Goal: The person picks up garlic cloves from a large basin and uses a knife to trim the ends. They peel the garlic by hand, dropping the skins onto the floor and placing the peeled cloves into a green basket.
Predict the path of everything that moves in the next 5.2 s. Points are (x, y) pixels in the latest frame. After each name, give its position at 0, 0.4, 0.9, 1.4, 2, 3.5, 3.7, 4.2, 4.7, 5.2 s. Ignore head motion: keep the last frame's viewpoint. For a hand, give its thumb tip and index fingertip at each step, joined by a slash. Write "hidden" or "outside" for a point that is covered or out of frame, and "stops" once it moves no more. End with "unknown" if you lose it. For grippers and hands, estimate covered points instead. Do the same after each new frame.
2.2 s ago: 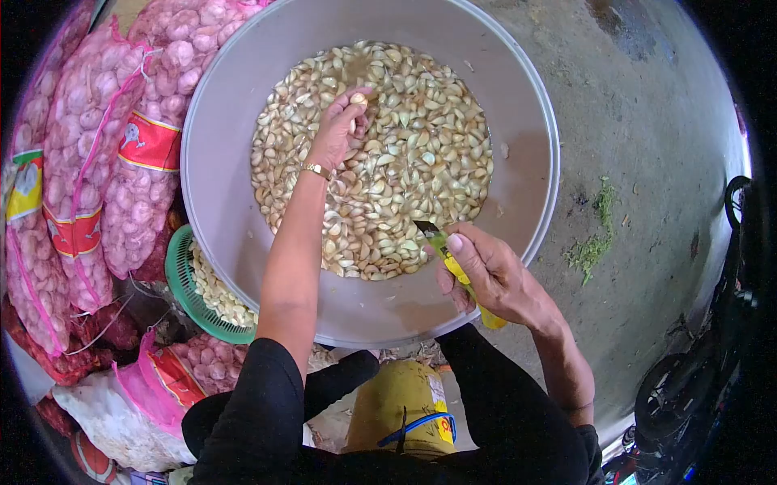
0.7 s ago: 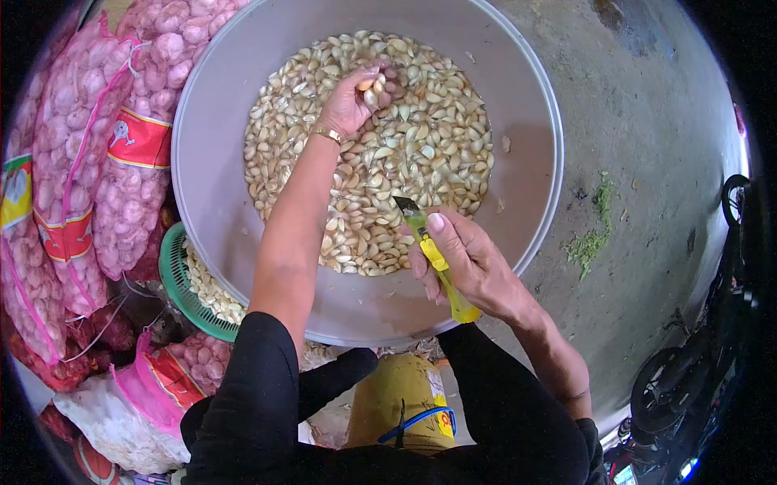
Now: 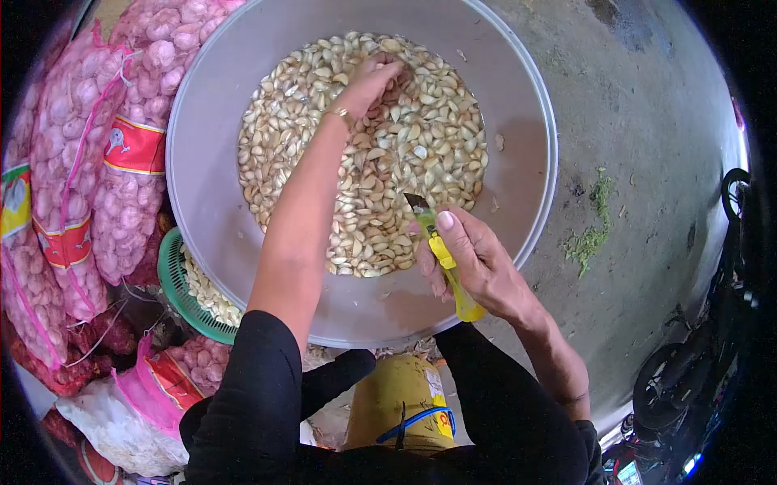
handful of garlic cloves: (391, 82) (377, 109) (378, 90) (379, 73) (355, 155) (348, 143) (342, 143) (354, 138) stops
left hand: (406, 63)/(397, 65) (386, 71)/(387, 91) (399, 50)/(393, 48) (389, 69)/(387, 70) (356, 133)/(361, 132) (358, 145)/(355, 140) (360, 143)/(358, 142) (370, 144)/(365, 146) (383, 124)/(379, 120) (372, 116)/(375, 115)
right hand: (448, 213)/(415, 234) (439, 217)/(411, 238) (448, 211)/(423, 233) (462, 214)/(428, 232) (439, 227)/(410, 245) (446, 220)/(421, 237) (438, 211)/(413, 227) (444, 208)/(417, 227) (447, 212)/(420, 230) (454, 213)/(425, 229)

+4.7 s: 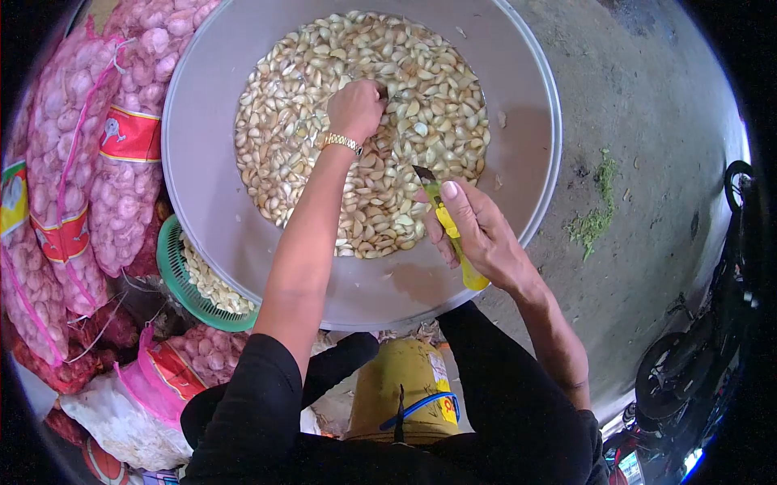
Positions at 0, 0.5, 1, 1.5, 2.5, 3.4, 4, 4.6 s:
yellow utility knife: (449, 226) (455, 226) (449, 221) (452, 222) (396, 274) outside outside outside
handful of garlic cloves: (352, 114) (352, 114) (365, 114) (379, 101) (306, 202) outside outside outside
left hand: (382, 101)/(378, 98) (370, 92)/(374, 92) (364, 92)/(381, 88) (390, 104)/(387, 100) (327, 208)/(313, 200) outside outside outside
right hand: (449, 183)/(422, 204) (457, 184)/(427, 204) (450, 178)/(423, 200) (453, 180)/(425, 201) (377, 239)/(365, 248) outside outside outside

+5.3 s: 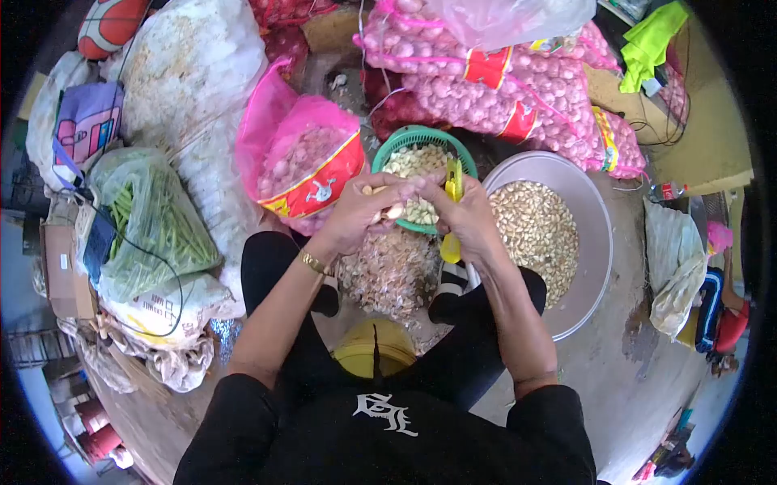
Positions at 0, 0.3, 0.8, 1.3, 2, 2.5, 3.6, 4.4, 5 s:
yellow utility knife: (453, 200) (430, 209) (407, 170) (396, 190) (397, 276) (406, 273) (435, 295) (445, 296) (422, 280)
handful of garlic cloves: (388, 207) (357, 209) (344, 184) (349, 209) (329, 304) (338, 305) (348, 324) (318, 290) (321, 291)
single garlic clove: hidden hidden (359, 150) (364, 167) (350, 255) (348, 263) (395, 287) (349, 261) (354, 262)
left hand: (406, 186)/(412, 190) (370, 184)/(378, 194) (346, 149)/(359, 159) (348, 170)/(358, 186) (331, 264)/(352, 262) (336, 273)/(347, 260) (359, 291)/(392, 277) (326, 257)/(351, 251) (331, 262)/(360, 244)
right hand: (421, 184)/(422, 191) (397, 185)/(402, 198) (368, 168)/(391, 146) (363, 198)/(389, 183) (356, 291)/(391, 262) (363, 286)/(405, 269) (395, 306)/(426, 281) (395, 313)/(430, 286) (374, 274)/(382, 275)

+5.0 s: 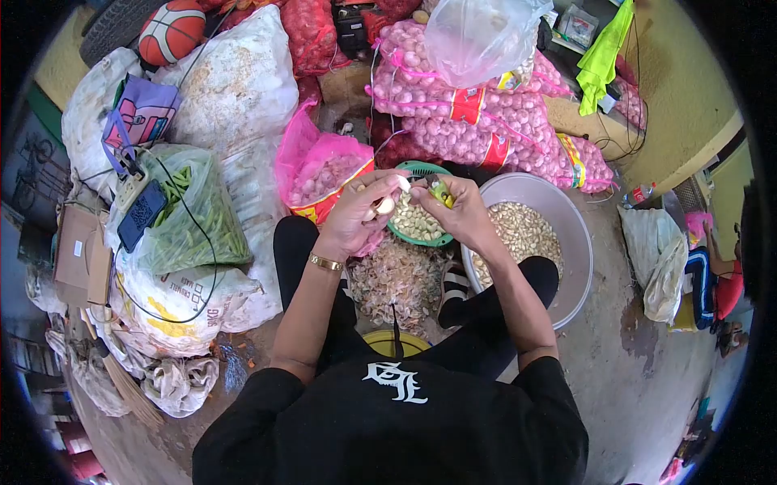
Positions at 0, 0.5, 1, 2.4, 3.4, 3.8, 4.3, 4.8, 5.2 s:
yellow utility knife: (443, 196) (439, 193) (440, 192) (437, 211) (441, 213) (445, 210) (446, 210) (443, 207) (446, 199)
handful of garlic cloves: (380, 207) (383, 207) (394, 210) (386, 230) hidden hidden hidden (350, 210) (396, 209)
single garlic clove: (403, 183) (403, 184) (410, 179) (402, 207) hidden hidden hidden hidden (413, 183)
left hand: (391, 180)/(405, 175) (395, 181)/(408, 180) (404, 184)/(411, 181) (397, 207)/(403, 210) (240, 256)/(243, 246) (279, 244)/(276, 241) (290, 243)/(283, 241) (385, 215)/(385, 202) (405, 186)/(409, 186)
right hand: (415, 193)/(418, 199) (414, 197)/(412, 199) (421, 200)/(425, 190) (406, 201)/(401, 202) (414, 196)/(412, 200) (417, 192)/(415, 198) (420, 191)/(419, 197) (412, 193)/(414, 197) (424, 176)/(418, 181)

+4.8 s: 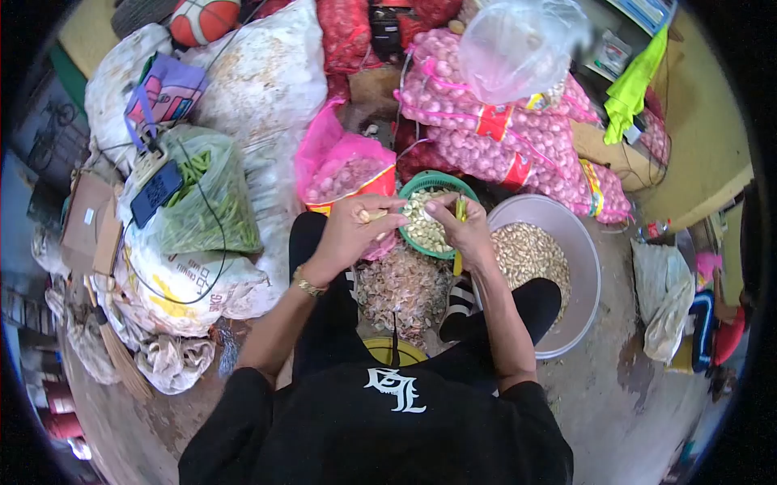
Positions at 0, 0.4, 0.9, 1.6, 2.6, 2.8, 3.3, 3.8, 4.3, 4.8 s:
yellow utility knife: (459, 224) (463, 217) (470, 210) (466, 189) (455, 214) (453, 219) (459, 220) (460, 221) (452, 227) (451, 225)
handful of garlic cloves: (365, 216) (412, 221) (409, 220) (401, 208) (407, 226) (406, 224) (390, 198) (391, 199) (396, 210) (393, 204)
left hand: (400, 226)/(402, 213) (423, 199)/(428, 199) (414, 189)/(424, 203) (402, 178)/(416, 187) (418, 196)/(425, 194) (418, 193)/(426, 196) (413, 191)/(417, 194) (418, 190)/(420, 189) (410, 186)/(413, 188) (420, 194)/(424, 190)
right hand: (430, 206)/(431, 211) (444, 191)/(437, 195) (440, 189)/(440, 194) (435, 182)/(440, 179) (424, 208)/(434, 195) (426, 210)/(435, 196) (432, 199)/(435, 189) (433, 198)/(434, 188) (434, 194)/(431, 186) (440, 188)/(433, 187)

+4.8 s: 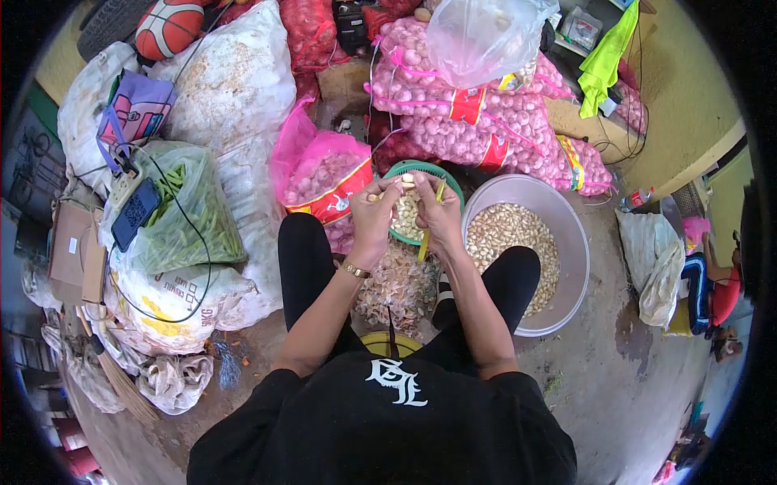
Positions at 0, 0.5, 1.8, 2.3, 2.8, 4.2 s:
yellow utility knife: (433, 213) (432, 212) (454, 199) (432, 209) (426, 213) (428, 214)
right hand: (418, 177)/(412, 177) (419, 175)/(411, 183) (434, 170)/(433, 172) (403, 184)/(401, 187) (404, 183)/(400, 186) (408, 186)/(406, 190)

